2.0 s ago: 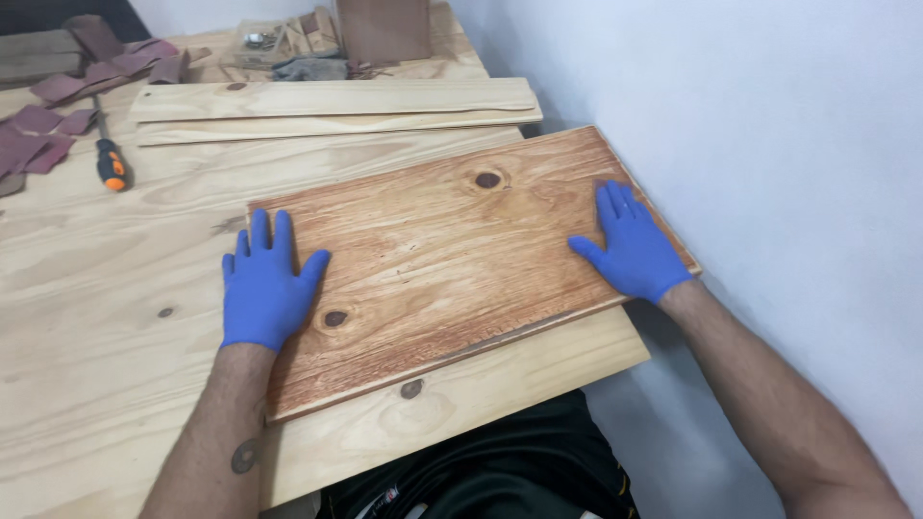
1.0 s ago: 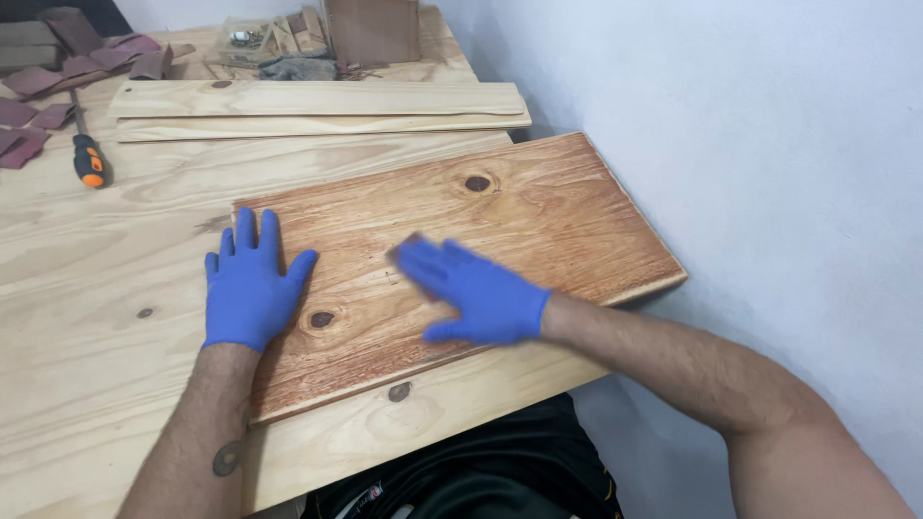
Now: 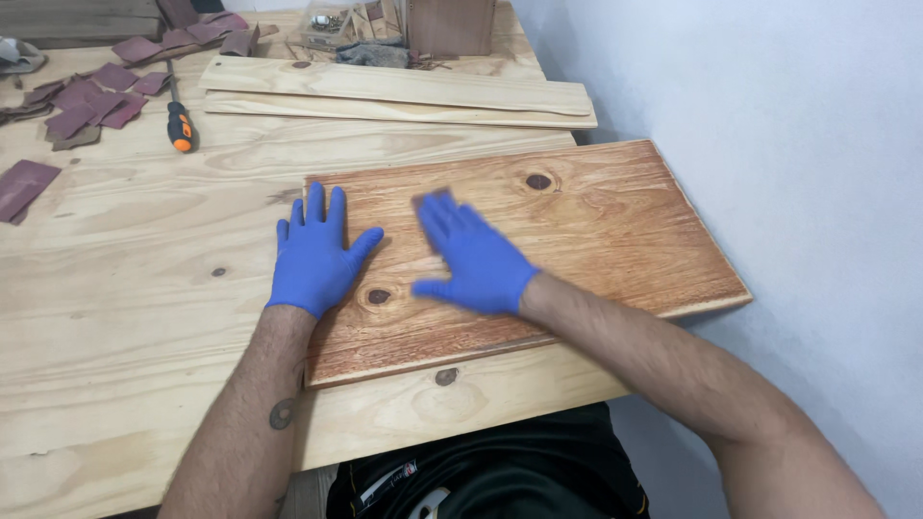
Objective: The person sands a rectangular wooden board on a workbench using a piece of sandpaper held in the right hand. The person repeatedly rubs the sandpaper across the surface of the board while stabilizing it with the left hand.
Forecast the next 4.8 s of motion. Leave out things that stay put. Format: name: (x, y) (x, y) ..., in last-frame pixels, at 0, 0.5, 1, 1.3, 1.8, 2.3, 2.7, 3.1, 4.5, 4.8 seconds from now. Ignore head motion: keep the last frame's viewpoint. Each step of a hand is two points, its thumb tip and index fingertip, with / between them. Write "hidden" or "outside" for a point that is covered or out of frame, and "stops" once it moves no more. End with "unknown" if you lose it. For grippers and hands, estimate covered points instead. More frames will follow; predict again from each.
purple sandpaper piece: (437, 213) (546, 252) (634, 304) (713, 292) (675, 276) (671, 227) (616, 246) (599, 185) (526, 229) (510, 222)
left hand: (383, 226)/(338, 192) (379, 229)/(336, 191) (379, 234)/(334, 194) (371, 242)/(339, 208) (367, 244)/(335, 214) (370, 243)/(338, 211) (371, 242)/(339, 211) (372, 243)/(341, 207) (375, 232)/(335, 194) (375, 232)/(335, 193)
right hand: (403, 294)/(413, 209) (515, 336)/(526, 247) (574, 367)/(612, 287) (640, 317)/(701, 264) (607, 311)/(660, 246) (602, 254)/(659, 202) (558, 302)/(600, 221) (540, 231)/(585, 164) (491, 306)/(509, 216) (482, 296)/(492, 213)

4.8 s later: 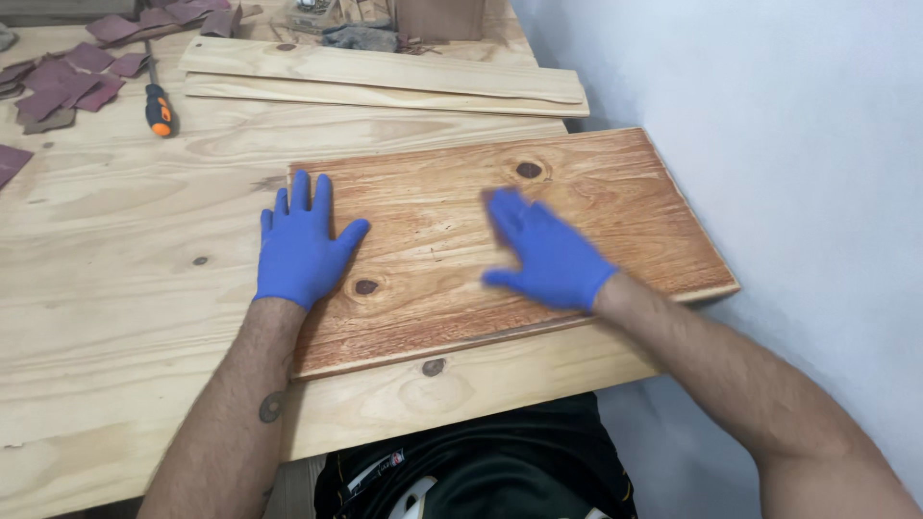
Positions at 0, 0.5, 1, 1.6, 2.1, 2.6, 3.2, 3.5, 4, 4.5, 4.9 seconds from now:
purple sandpaper piece: (503, 211) (412, 316) (402, 273) (396, 287) (461, 303) (400, 245) (399, 141) (402, 153) (431, 188) (310, 178) (361, 301)
left hand: (367, 220)/(325, 180) (359, 220)/(320, 175) (360, 216)/(321, 178) (470, 376)/(441, 288) (509, 428)/(496, 323) (477, 328)/(437, 245) (468, 167)/(418, 124) (469, 192)/(424, 140) (456, 251)/(461, 194) (372, 212)/(333, 169) (452, 383)/(385, 291)
right hand: (475, 285)/(485, 201) (409, 441)/(382, 306) (386, 401)/(374, 272) (584, 322)/(597, 253) (572, 316)/(591, 257) (575, 316)/(593, 256) (572, 321)/(593, 250) (571, 322)/(592, 252) (572, 321)/(595, 252) (567, 316)/(595, 256) (571, 323)/(596, 250)

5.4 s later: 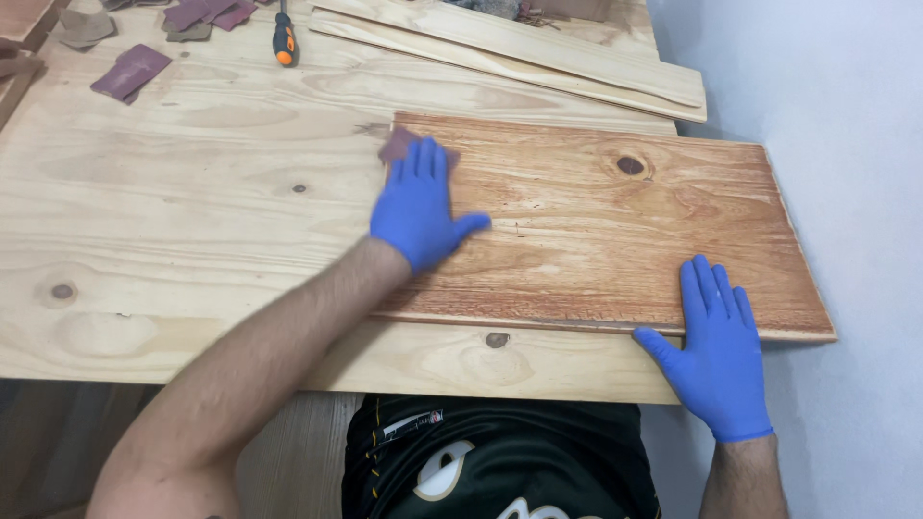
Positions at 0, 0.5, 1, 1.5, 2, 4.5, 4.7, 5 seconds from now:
purple sandpaper piece: (417, 150) (429, 143) (428, 249) (420, 279) (400, 137) (518, 221) (525, 191) (582, 163)
left hand: (492, 218)/(443, 144) (477, 195)/(455, 143) (520, 328)/(455, 247) (508, 353)/(443, 271) (484, 168)/(424, 127) unknown
right hand: (642, 329)/(689, 264) (640, 328)/(686, 262) (641, 325)/(688, 261) (643, 325)/(689, 260) (641, 328)/(686, 263) (448, 308)/(501, 231) (465, 257)/(506, 203) (548, 196)/(577, 140)

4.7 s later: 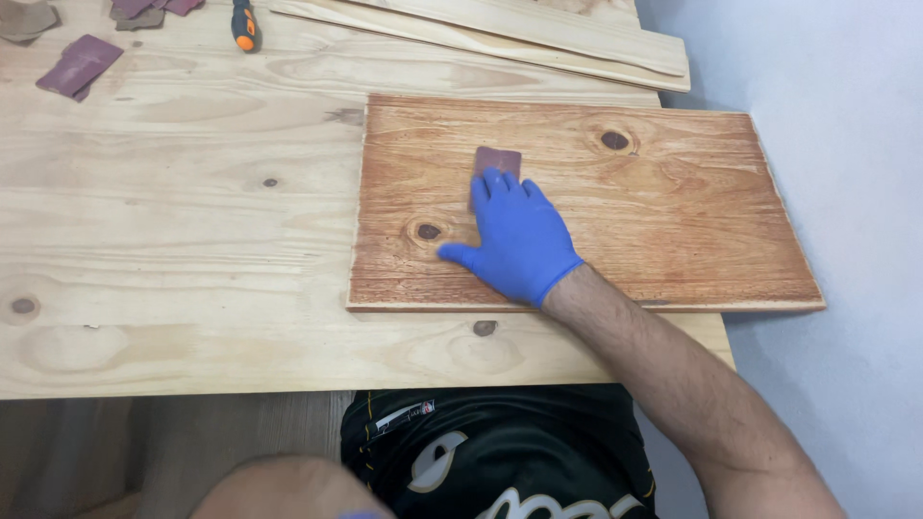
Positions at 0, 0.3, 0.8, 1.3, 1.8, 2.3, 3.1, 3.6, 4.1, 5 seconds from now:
purple sandpaper piece: (496, 176) (553, 144) (632, 266) (713, 126) (737, 232) (537, 224) (470, 235) (436, 225) (463, 174) (369, 276)
left hand: (706, 197)/outside (445, 133)/(422, 83) (412, 139)/(366, 100) (423, 146)/(369, 102) (423, 147)/(369, 99) (396, 144)/(348, 108) (388, 142)/(353, 108) (385, 139)/(351, 108) (363, 129)/(355, 107) (342, 144)/(362, 110)
right hand: (438, 247)/(478, 189) (521, 180)/(548, 120) (574, 323)/(622, 246) (667, 147)/(708, 110) (674, 257)/(722, 206) (523, 310)/(521, 215) (474, 298)/(445, 219) (447, 289)/(420, 216) (444, 253)/(448, 169) (389, 366)/(350, 268)

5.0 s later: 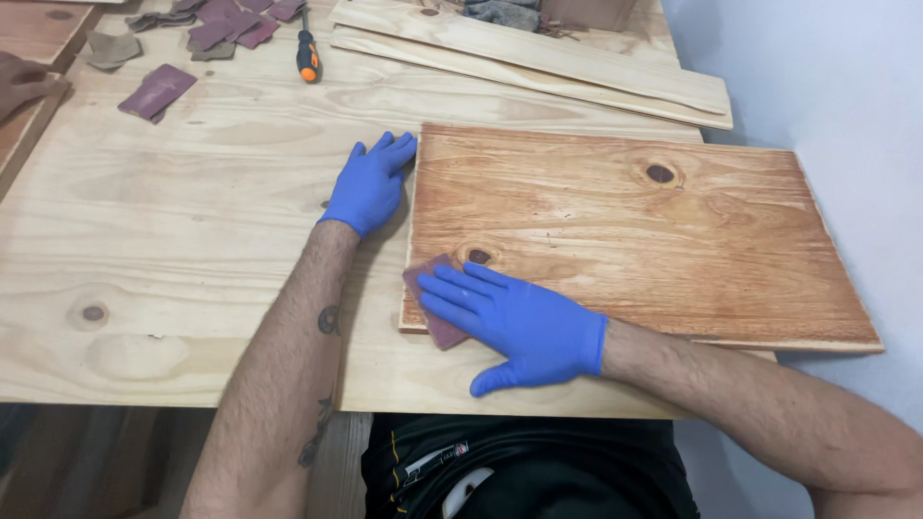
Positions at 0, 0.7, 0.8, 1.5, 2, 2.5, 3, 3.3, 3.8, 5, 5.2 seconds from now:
purple sandpaper piece: (440, 301) (437, 280) (446, 282) (472, 277) (568, 261) (621, 188) (699, 218) (678, 285) (766, 318) (758, 275) (753, 183)
left hand: (401, 170)/(421, 138) (407, 164)/(424, 138) (407, 165)/(426, 139) (431, 155)/(424, 138) (460, 170)/(416, 131) (465, 177)/(432, 135) (467, 175)/(435, 134) (463, 178)/(433, 135) (460, 184)/(431, 137) stops
right hand: (461, 393)/(419, 292) (437, 379)/(416, 270) (448, 368)/(428, 268) (475, 361)/(455, 266) (555, 356)/(553, 255) (577, 251)/(598, 184) (654, 271)/(673, 213) (642, 359)/(667, 278) (708, 369)/(761, 294) (712, 311)/(759, 247) (711, 212)/(752, 168)

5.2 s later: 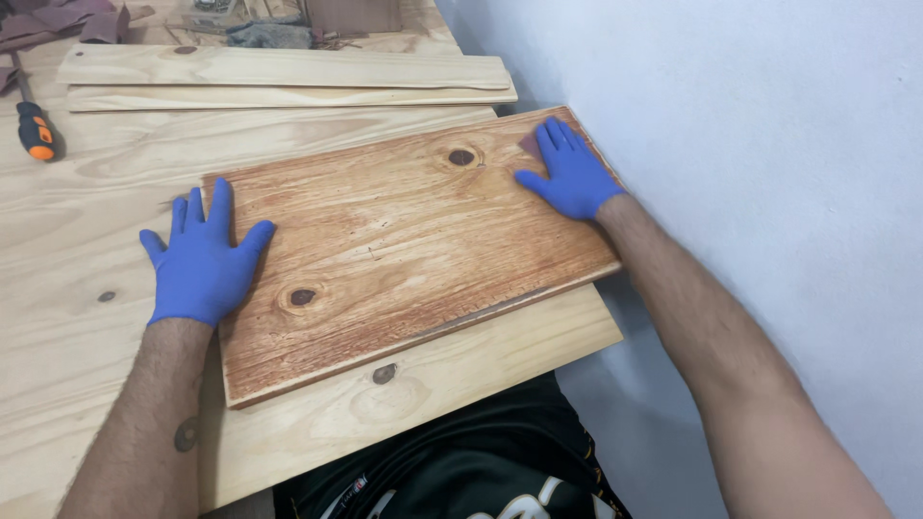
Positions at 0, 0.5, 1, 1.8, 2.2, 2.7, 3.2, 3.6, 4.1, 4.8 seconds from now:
purple sandpaper piece: (542, 141) (458, 276) (415, 185) (379, 301) (451, 140) (377, 202) (314, 347) (335, 163) (221, 198) (265, 318)
left hand: (267, 225)/(222, 183) (264, 222)/(218, 179) (264, 215)/(219, 180) (263, 215)/(218, 179) (262, 217)/(217, 180) (255, 216)/(216, 179) (216, 211)/(198, 192) (210, 274)/(206, 204) (229, 299)/(208, 208) (233, 300)/(207, 209)
right hand: (518, 176)/(539, 128) (459, 359)/(436, 256) (406, 264)/(401, 188) (409, 394)/(361, 285) (425, 183)/(439, 130) (385, 254)/(365, 191) (343, 435)/(284, 342) (312, 222)/(318, 157) (212, 258)/(199, 190) (281, 384)/(237, 304)

